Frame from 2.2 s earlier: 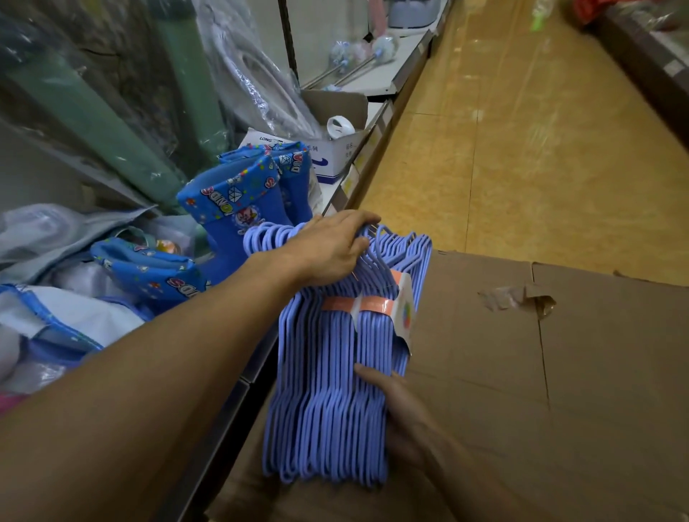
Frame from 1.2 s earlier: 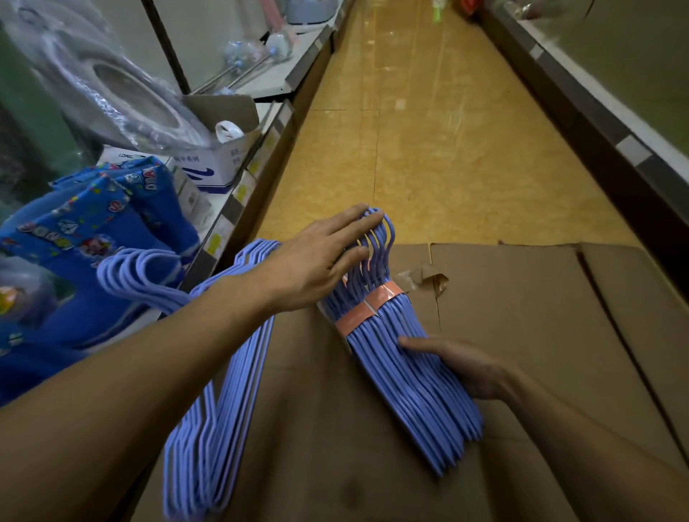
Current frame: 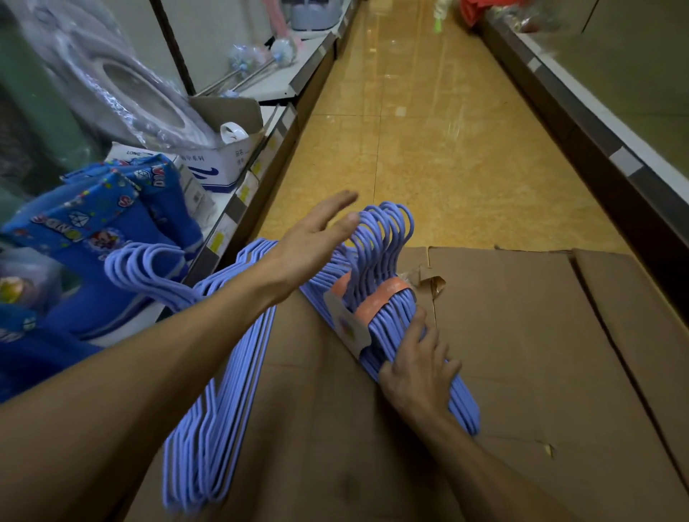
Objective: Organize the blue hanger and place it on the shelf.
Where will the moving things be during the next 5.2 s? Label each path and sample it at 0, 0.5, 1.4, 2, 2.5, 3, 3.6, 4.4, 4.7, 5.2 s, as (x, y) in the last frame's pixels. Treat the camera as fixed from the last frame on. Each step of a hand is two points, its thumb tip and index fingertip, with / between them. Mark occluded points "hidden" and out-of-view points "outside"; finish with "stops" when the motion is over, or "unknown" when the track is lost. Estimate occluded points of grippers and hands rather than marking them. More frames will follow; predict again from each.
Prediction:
blue hanger bundle with label and orange bands: (371, 317) (394, 311) (528, 66) hidden hidden hidden hidden hidden hidden hidden
left hand: (357, 213)/(360, 189) (314, 287)/(303, 286) outside/(280, 7) unknown
right hand: (388, 356)/(425, 306) (435, 348)/(445, 287) (626, 156)/(605, 81) unknown

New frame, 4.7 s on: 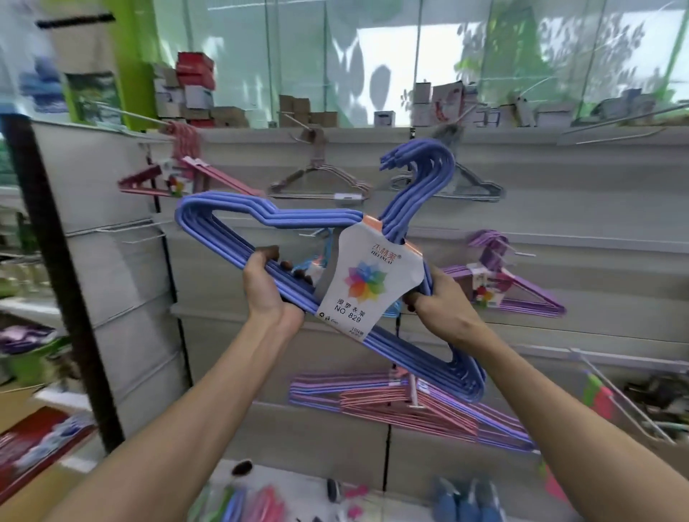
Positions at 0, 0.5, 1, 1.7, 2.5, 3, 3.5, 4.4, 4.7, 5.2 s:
blue hanger bundle with label and orange bands: (366, 280) (235, 291) (176, 273) (159, 288) (177, 274) (192, 273) (197, 275) (180, 270) stops
left hand: (284, 250)/(283, 264) (148, 269)/(153, 275) (105, 259)/(107, 263) (104, 285)/(110, 287) (143, 270)/(152, 270) (162, 275)/(168, 270) (167, 277)/(176, 278) (154, 274)/(154, 275) (179, 267)/(181, 270) (262, 338)/(275, 344)
right hand: (402, 293)/(399, 278) (268, 296)/(269, 281) (205, 276)/(206, 265) (186, 278)/(185, 264) (193, 267)/(197, 253) (205, 270)/(216, 254) (206, 273)/(216, 255) (200, 249)/(211, 241) (218, 251)/(226, 245) (321, 304)/(333, 294)

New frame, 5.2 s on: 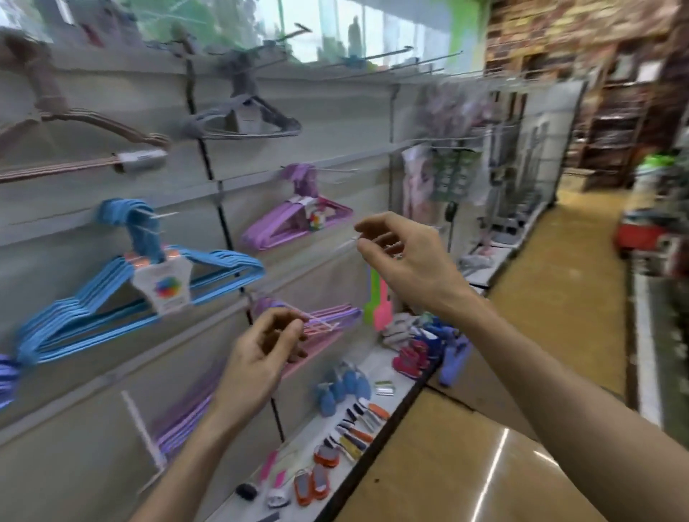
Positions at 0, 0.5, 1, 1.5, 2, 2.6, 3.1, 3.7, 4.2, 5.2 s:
blue hanger bundle without label: (454, 358) (454, 358) (454, 358) (454, 358) (454, 358) (454, 358) (454, 358) (454, 358) (454, 354) (488, 345)
left hand: (300, 327)/(308, 325) (456, 280)/(460, 285) (512, 242)/(512, 245) (536, 233)/(538, 234) (533, 227)/(534, 229) (484, 280)/(487, 279) (460, 322)/(462, 323) (453, 324)/(455, 325) (453, 323)/(454, 324) (471, 329)/(467, 328)
right hand: (360, 242)/(357, 230) (516, 219)/(513, 214) (551, 195)/(550, 191) (571, 196)/(570, 193) (563, 202)/(562, 200) (523, 272)/(521, 271) (493, 329)/(491, 328) (459, 359)/(461, 358) (444, 358)/(446, 358) (493, 357)/(496, 356)

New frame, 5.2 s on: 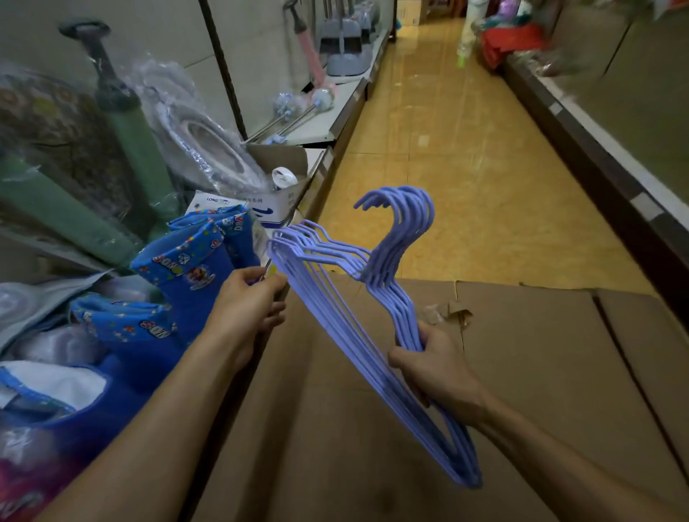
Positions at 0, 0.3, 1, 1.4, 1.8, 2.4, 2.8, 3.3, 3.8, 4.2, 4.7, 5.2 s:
blue hanger bundle without label: (366, 312) (354, 301) (367, 272) outside hidden hidden hidden hidden hidden hidden hidden hidden
left hand: (284, 271)/(271, 267) (295, 256)/(306, 265) (200, 186)/(227, 221) unknown
right hand: (393, 358)/(405, 353) (408, 364)/(427, 355) (466, 250)/(466, 265) unknown

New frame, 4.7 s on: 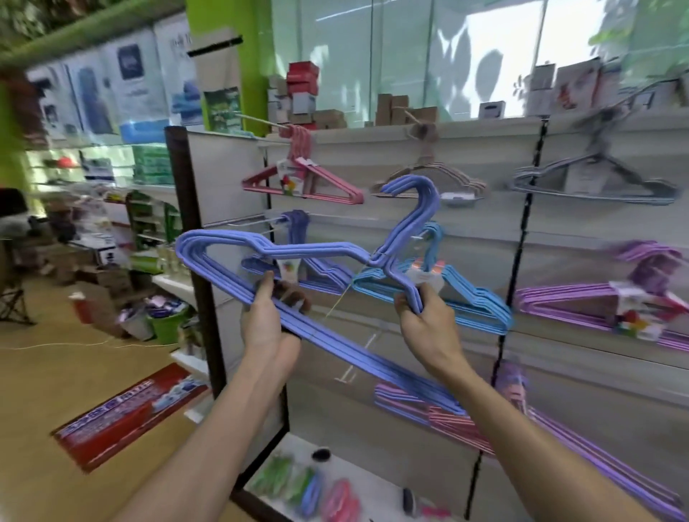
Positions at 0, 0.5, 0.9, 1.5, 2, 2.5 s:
blue hanger bundle without label: (350, 301) (269, 279) (261, 263) (271, 267) (278, 269) (281, 273)
left hand: (277, 273)/(281, 283) (214, 271)/(218, 270) (219, 259)/(222, 257) (241, 271)/(240, 266) (255, 273)/(255, 270) (261, 272)/(263, 271)
right hand: (400, 295)/(407, 308) (309, 271)/(316, 279) (294, 258)/(299, 263) (296, 262)/(299, 252) (299, 262)/(303, 250) (300, 268)/(306, 256)

